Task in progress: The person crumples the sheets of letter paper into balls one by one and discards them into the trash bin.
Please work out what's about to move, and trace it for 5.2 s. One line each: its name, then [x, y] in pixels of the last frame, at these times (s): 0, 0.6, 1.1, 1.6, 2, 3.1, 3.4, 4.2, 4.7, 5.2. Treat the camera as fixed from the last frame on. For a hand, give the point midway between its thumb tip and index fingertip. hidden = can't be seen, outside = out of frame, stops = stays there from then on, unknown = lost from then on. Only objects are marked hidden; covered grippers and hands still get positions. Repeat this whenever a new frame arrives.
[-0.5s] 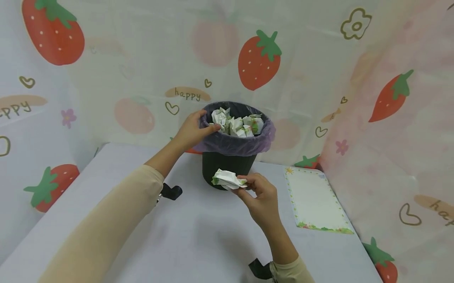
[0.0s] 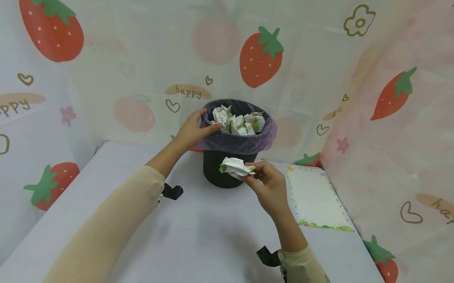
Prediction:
crumpled letter paper ball: [236, 167] [244, 135] [244, 105] [249, 87] [248, 91] [243, 108] stops
right hand: [240, 171] [248, 140] [247, 108] [252, 90] [249, 90] [266, 113] [274, 126] [296, 155] [300, 169] [304, 185]

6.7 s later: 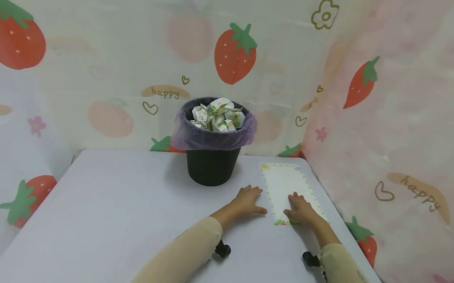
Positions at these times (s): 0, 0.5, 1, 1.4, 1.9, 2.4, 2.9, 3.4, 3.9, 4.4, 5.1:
letter paper sheet with floral border: [290, 192] [279, 196] [269, 200] [263, 211] [263, 215] [264, 213] [262, 211] [253, 208] [239, 210] [217, 205] [201, 217]
left hand: [259, 197] [258, 199] [251, 203] [245, 206] [241, 207] [241, 206] [241, 200] [242, 183] [239, 176] [214, 178] [204, 187]
right hand: [280, 199] [272, 204] [272, 201] [272, 194] [275, 195] [275, 195] [275, 193] [277, 192] [271, 192] [246, 190] [214, 177]

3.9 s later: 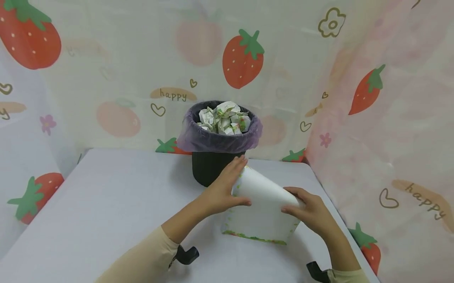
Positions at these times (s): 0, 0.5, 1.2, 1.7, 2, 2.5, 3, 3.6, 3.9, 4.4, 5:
letter paper sheet with floral border: [262, 206] [236, 197] [221, 217] [200, 211] [199, 216] [207, 214] [204, 206] [205, 198] [202, 193] [208, 197] [205, 196]
left hand: [244, 178] [219, 180] [210, 188] [207, 181] [209, 182] [203, 181] [202, 176] [203, 190] [200, 184] [202, 181] [194, 187]
right hand: [276, 195] [251, 192] [219, 179] [208, 178] [211, 176] [208, 178] [203, 191] [212, 182] [205, 179] [211, 186] [207, 191]

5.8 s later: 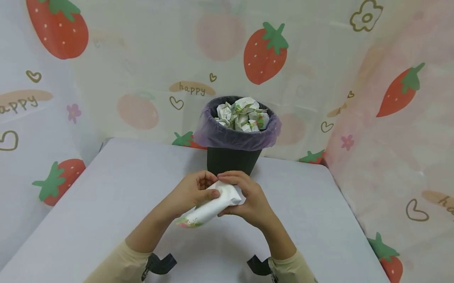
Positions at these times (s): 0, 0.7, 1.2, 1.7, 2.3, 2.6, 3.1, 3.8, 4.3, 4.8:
letter paper sheet with floral border: [215, 204] [225, 196] [224, 202] [225, 195] [228, 188] [220, 182] [225, 178] [221, 182] [223, 183] [225, 193]
left hand: [218, 184] [223, 193] [223, 198] [227, 192] [223, 185] [215, 176] [220, 178] [217, 182] [224, 187] [222, 195]
right hand: [218, 192] [225, 188] [228, 197] [224, 192] [230, 183] [229, 188] [232, 186] [225, 185] [229, 185] [224, 188]

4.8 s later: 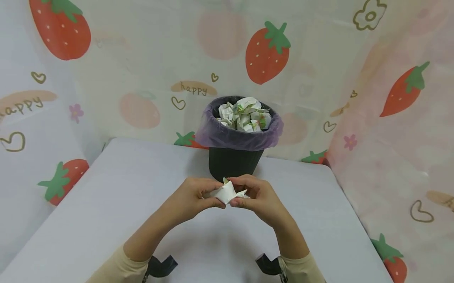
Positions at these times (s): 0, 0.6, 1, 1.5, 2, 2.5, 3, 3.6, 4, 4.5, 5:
letter paper sheet with floral border: [227, 193] [230, 180] [229, 178] [229, 186] [226, 187] [224, 183] [225, 185] [233, 177] [236, 175] stops
left hand: [224, 196] [222, 182] [224, 178] [227, 185] [226, 186] [224, 182] [224, 182] [214, 163] [209, 137] [214, 117] [221, 110]
right hand: [226, 189] [235, 186] [233, 187] [231, 186] [229, 183] [223, 185] [225, 186] [232, 178] [236, 176] stops

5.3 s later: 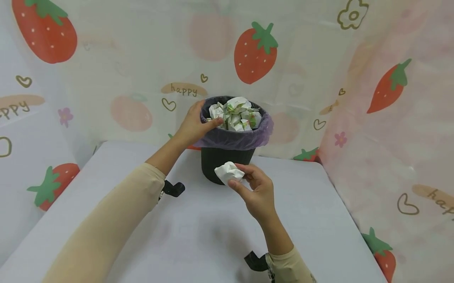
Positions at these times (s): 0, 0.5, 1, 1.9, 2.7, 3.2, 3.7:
letter paper sheet with floral border: [228, 172] [238, 163] [254, 131] [243, 87] [230, 97] [226, 112] [231, 109]
right hand: [229, 173] [238, 162] [252, 132] [238, 94] [228, 99] [226, 108] unknown

